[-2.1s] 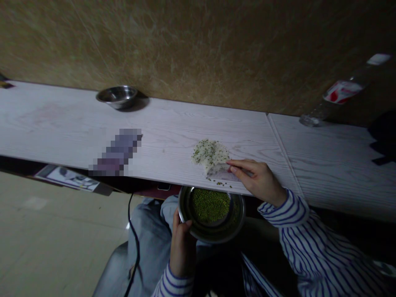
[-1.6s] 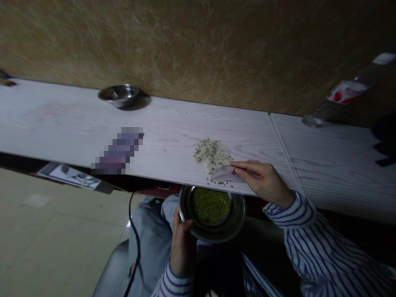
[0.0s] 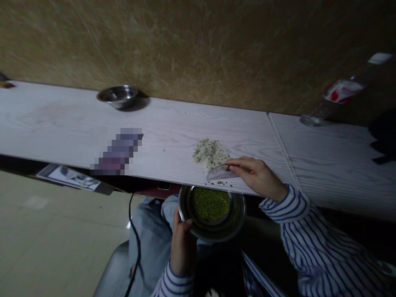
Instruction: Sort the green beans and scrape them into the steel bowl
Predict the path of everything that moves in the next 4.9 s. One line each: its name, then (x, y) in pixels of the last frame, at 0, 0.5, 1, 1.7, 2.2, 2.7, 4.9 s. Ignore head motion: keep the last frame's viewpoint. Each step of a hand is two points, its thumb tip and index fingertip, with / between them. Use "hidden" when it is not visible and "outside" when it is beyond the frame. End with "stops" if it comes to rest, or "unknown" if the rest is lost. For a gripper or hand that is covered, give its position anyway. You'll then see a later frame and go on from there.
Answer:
clear plastic protractor scraper: (222, 172) (229, 180) (222, 177) (240, 174) (220, 164) (230, 152) (246, 157)
right hand: (230, 168)/(221, 165) (239, 176)/(231, 170) (231, 173)/(223, 168) (244, 172)/(240, 165) (225, 163)/(218, 157) (234, 149)/(229, 144) (250, 154)/(252, 150)

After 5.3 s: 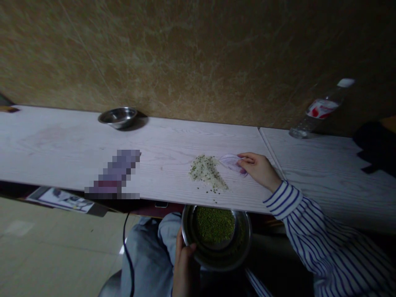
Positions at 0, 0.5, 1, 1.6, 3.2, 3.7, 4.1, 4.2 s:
clear plastic protractor scraper: (234, 163) (232, 165) (232, 167) (233, 168) (231, 178) (228, 185) (238, 189) (239, 189)
right hand: (236, 161)/(235, 157) (234, 164)/(232, 159) (234, 164)/(233, 160) (234, 165)/(232, 161) (232, 173)/(228, 168) (231, 180)/(223, 175) (241, 185)/(235, 180) (242, 184)/(237, 180)

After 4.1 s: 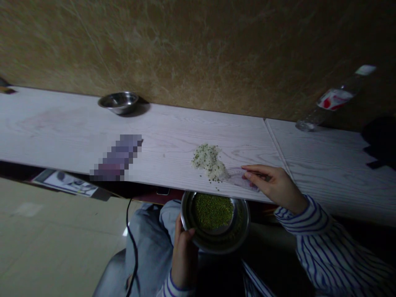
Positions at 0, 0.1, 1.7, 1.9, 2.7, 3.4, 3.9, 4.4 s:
steel bowl of green beans: (216, 221) (215, 221) (214, 221) (214, 221) (214, 221) (211, 220) (202, 218) (209, 220)
clear plastic protractor scraper: (241, 178) (242, 178) (232, 179) (230, 178) (228, 178) (221, 175) (211, 177) (214, 181)
right hand: (244, 174)/(239, 170) (246, 173)/(241, 169) (237, 175)/(230, 171) (237, 174)/(230, 170) (234, 173)/(227, 169) (226, 172)/(219, 166) (219, 172)/(211, 168) (223, 178)/(216, 172)

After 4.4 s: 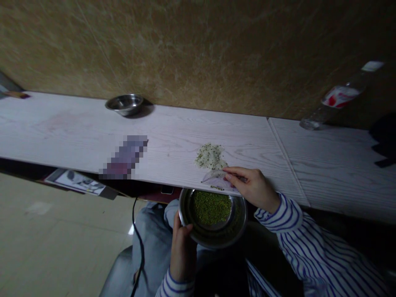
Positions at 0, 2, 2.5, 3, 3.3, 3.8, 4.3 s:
clear plastic protractor scraper: (218, 180) (243, 172) (226, 169) (218, 157) (219, 154) (224, 142) (213, 132)
right hand: (226, 176)/(220, 171) (248, 171)/(244, 164) (236, 167)/(228, 163) (223, 152)/(215, 149) (226, 149)/(218, 146) (229, 139)/(225, 133) (218, 127)/(213, 124)

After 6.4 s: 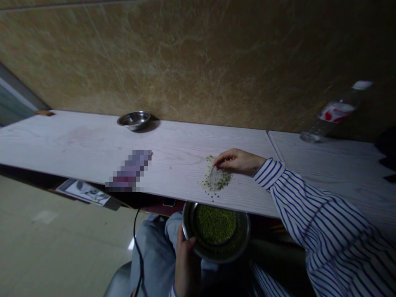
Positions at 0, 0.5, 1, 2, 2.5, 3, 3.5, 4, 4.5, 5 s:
clear plastic protractor scraper: (215, 177) (233, 171) (254, 159) (250, 171) (252, 170) (253, 171) (254, 173) (257, 172) (253, 187) (250, 187)
right hand: (218, 167)/(213, 167) (235, 167)/(230, 158) (257, 156)/(257, 151) (254, 170)/(253, 164) (254, 168)/(252, 162) (255, 167)/(252, 163) (257, 169)/(255, 165) (259, 168)/(257, 163) (257, 185)/(257, 179) (253, 185)/(252, 179)

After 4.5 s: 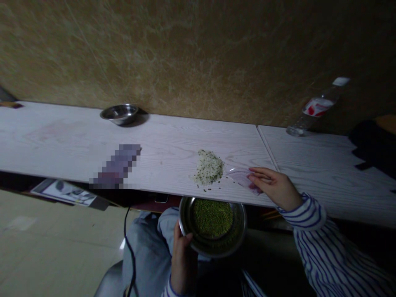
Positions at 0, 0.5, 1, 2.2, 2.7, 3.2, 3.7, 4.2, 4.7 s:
clear plastic protractor scraper: (243, 178) (240, 179) (237, 178) (239, 178) (233, 179) (230, 179) (225, 182) (219, 184) (217, 189)
right hand: (247, 176)/(247, 171) (243, 176)/(243, 171) (241, 177)/(239, 171) (243, 175)/(241, 170) (237, 176)/(235, 171) (234, 176)/(232, 172) (229, 179)/(226, 174) (223, 181)/(219, 175) (222, 187)/(217, 181)

